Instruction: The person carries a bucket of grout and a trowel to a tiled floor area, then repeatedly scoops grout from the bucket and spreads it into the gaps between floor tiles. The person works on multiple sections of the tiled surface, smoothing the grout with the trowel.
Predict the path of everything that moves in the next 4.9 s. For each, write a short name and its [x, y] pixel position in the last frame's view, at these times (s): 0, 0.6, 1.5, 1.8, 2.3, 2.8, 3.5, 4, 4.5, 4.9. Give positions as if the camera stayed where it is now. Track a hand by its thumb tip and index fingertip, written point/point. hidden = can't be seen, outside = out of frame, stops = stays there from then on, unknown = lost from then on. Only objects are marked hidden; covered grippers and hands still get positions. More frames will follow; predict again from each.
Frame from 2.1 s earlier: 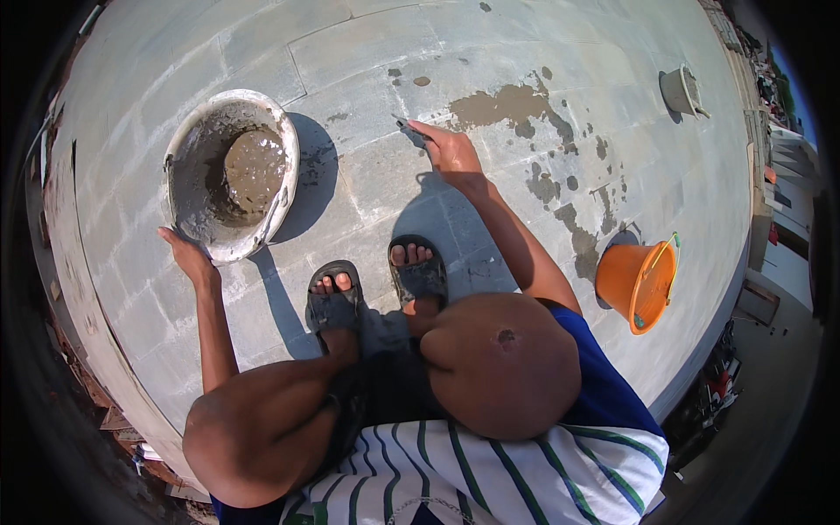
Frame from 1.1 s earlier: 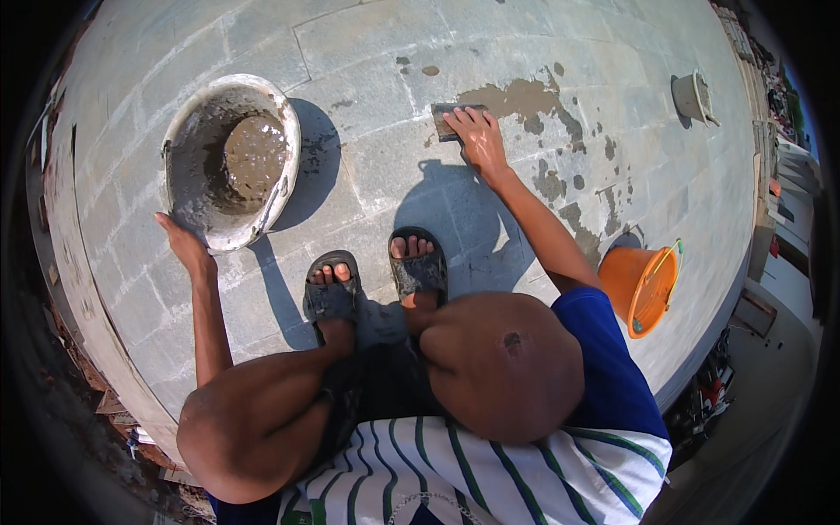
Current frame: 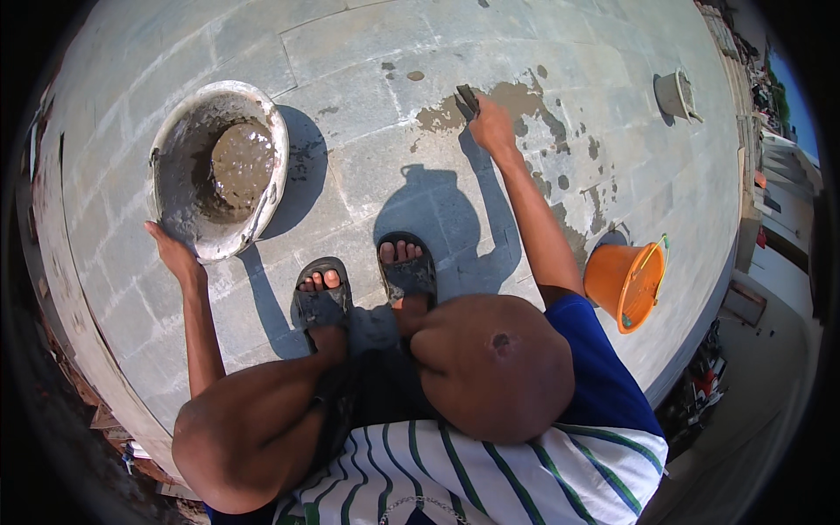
flat rectangular grout trowel: [466, 102] [407, 106] [417, 74] [423, 78] [426, 113] [406, 117] [397, 105] [424, 136] [428, 121] [376, 150]
right hand: [473, 119]/[469, 102] [424, 116]/[406, 99] [440, 70]/[418, 70] [441, 78]/[426, 77] [429, 116]/[425, 107] [430, 129]/[411, 109] [419, 97]/[395, 95] [438, 146]/[420, 129] [437, 131]/[429, 114] [391, 163]/[383, 147]

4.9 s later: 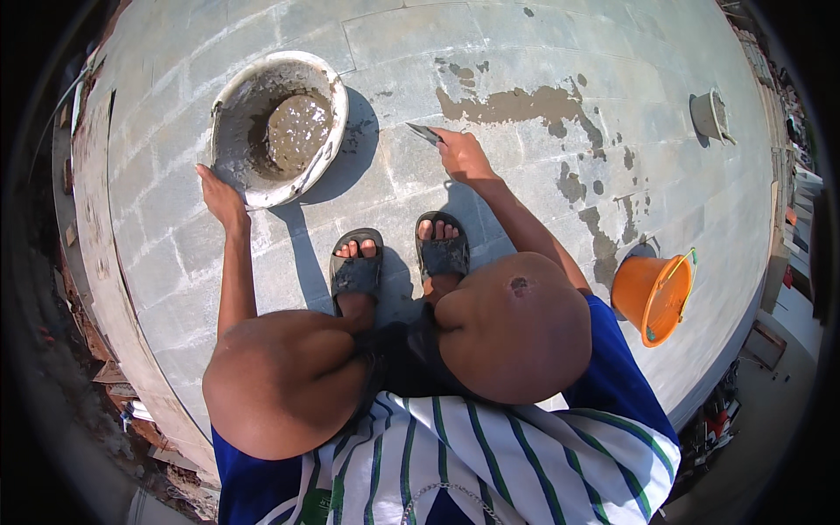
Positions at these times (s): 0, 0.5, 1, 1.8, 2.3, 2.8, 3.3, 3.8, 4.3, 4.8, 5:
white bucket of grout: [278, 130] [276, 128] [288, 125] [286, 131] [229, 152] stops
flat rectangular grout trowel: [425, 134] [331, 66] [314, 119] [301, 97] [400, 136] [373, 154] [380, 133] [389, 168] [391, 184] [229, 151] [273, 133]
left hand: [200, 167]/[215, 164] [202, 163]/[218, 164] [210, 162]/[238, 162] [205, 162]/[231, 154] [173, 199]/[195, 184] [168, 200]/[189, 188] [171, 199]/[194, 185] stops
right hand: [438, 147]/[432, 132] [348, 77]/[351, 72] [292, 134]/[297, 132] [301, 95]/[302, 87] [406, 154]/[414, 137] [368, 172]/[378, 147] [390, 147]/[388, 125] [408, 180]/[393, 156] [407, 181]/[391, 162] [237, 145]/[236, 144] [246, 165]/[248, 161]

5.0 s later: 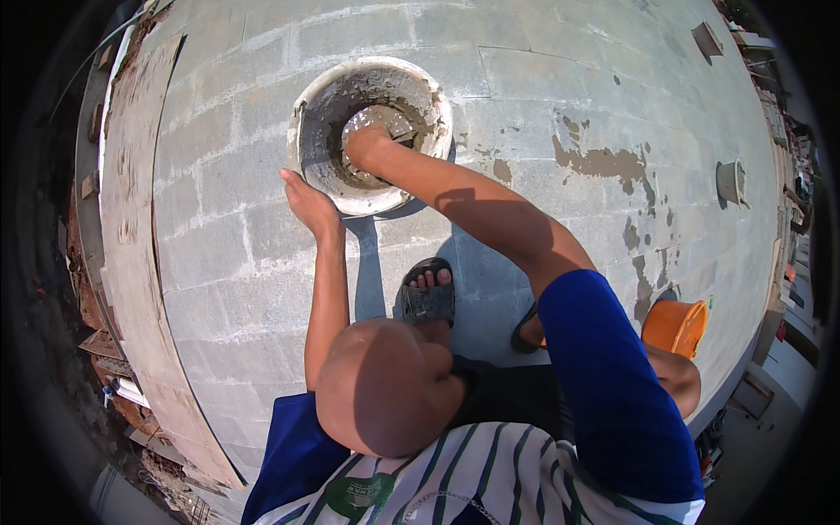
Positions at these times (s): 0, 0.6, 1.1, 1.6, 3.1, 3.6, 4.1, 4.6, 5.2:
flat rectangular grout trowel: [398, 134] [387, 132] [524, 172] [499, 185] [513, 209] [506, 218] [512, 202] [516, 238] [528, 248]
right hand: [363, 158]/[361, 154] [389, 131]/[375, 129] [530, 174]/[525, 163] [512, 202]/[505, 179] [527, 215]/[507, 205] [501, 232]/[509, 210] [526, 210]/[516, 191] [524, 252]/[513, 230] [532, 258]/[522, 234]

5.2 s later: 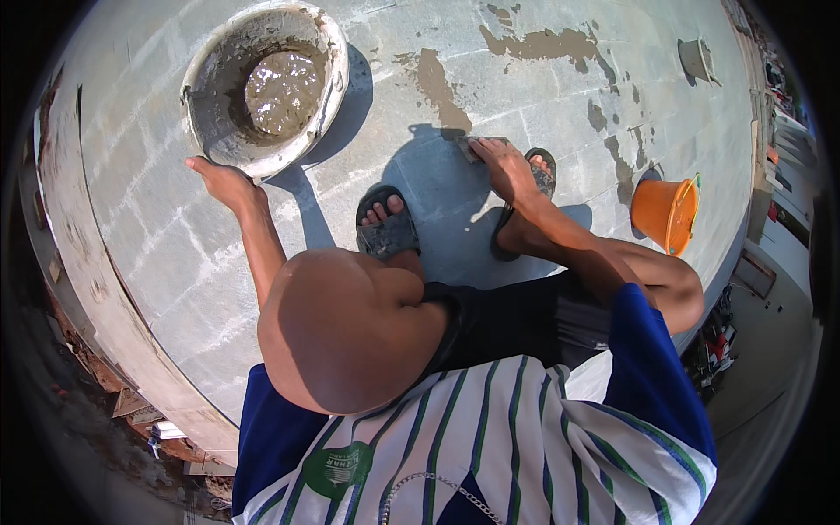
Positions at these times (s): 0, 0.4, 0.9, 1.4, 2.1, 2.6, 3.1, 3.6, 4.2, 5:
white bucket of grout: [265, 91] [262, 95] [270, 85] [270, 82] [263, 96] [270, 91] [267, 104] stops
flat rectangular grout trowel: [483, 148] [456, 138] [449, 145] [376, 120] [264, 96] outside outside outside outside outside
left hand: [186, 165]/[208, 147] [187, 164]/[210, 146] [192, 160]/[213, 141] [194, 157]/[218, 138] [193, 163]/[222, 146] [194, 167]/[214, 152] [190, 175]/[212, 161] [190, 177]/[210, 167] stops
right hand: [490, 159]/[472, 135] [458, 153]/[463, 133] [470, 160]/[449, 139] [280, 88]/[278, 85] [263, 91]/[255, 94] outside [415, 4]/outside outside outside outside

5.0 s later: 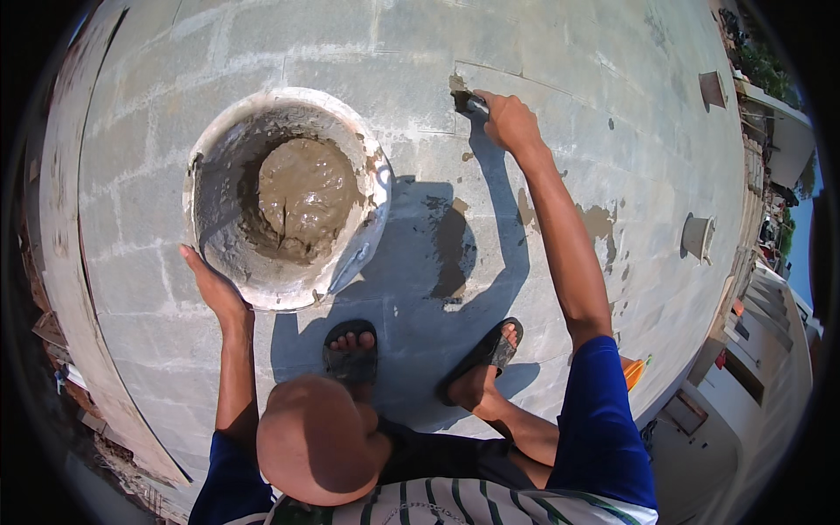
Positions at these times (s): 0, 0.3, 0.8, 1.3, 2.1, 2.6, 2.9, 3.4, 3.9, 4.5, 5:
flat rectangular grout trowel: [469, 104] [473, 68] [468, 87] [468, 87] [462, 142] [448, 151] [468, 119] [445, 155] [458, 174] [426, 150] [446, 148]
right hand: [492, 122]/[479, 99] [491, 88]/[479, 66] [493, 98]/[477, 77] [495, 95]/[472, 77] [485, 160]/[473, 133] [444, 158]/[453, 152] [487, 136]/[476, 108] [467, 166]/[456, 142] [467, 186]/[457, 156] [414, 160]/[419, 140] [448, 166]/[438, 139]

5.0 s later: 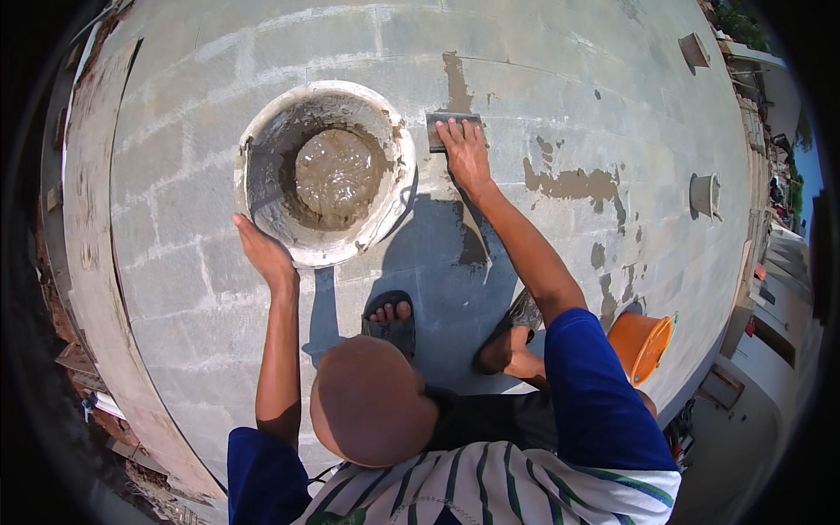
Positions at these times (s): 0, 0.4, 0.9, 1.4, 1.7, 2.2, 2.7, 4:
white bucket of grout: [325, 175] [319, 173] [318, 173] [306, 165] [320, 159] [311, 162] [314, 171] [279, 151]
flat rectangular grout trowel: [450, 130] [457, 124] [438, 153] [382, 125] [354, 148] [352, 144] [351, 136] [562, 248]
left hand: [237, 217]/[249, 208] [234, 219]/[244, 210] [235, 218]/[245, 209] [235, 210]/[245, 198] [238, 204]/[249, 193] [231, 210]/[246, 198] [235, 207]/[248, 198] [206, 203]/[217, 203]
right hand: [454, 145]/[442, 123] [472, 135]/[459, 113] [435, 165]/[430, 144] [400, 150]/[370, 124] [323, 163]/[322, 159] [329, 187]/[322, 179] [360, 138]/[332, 118] [560, 259]/[560, 241]

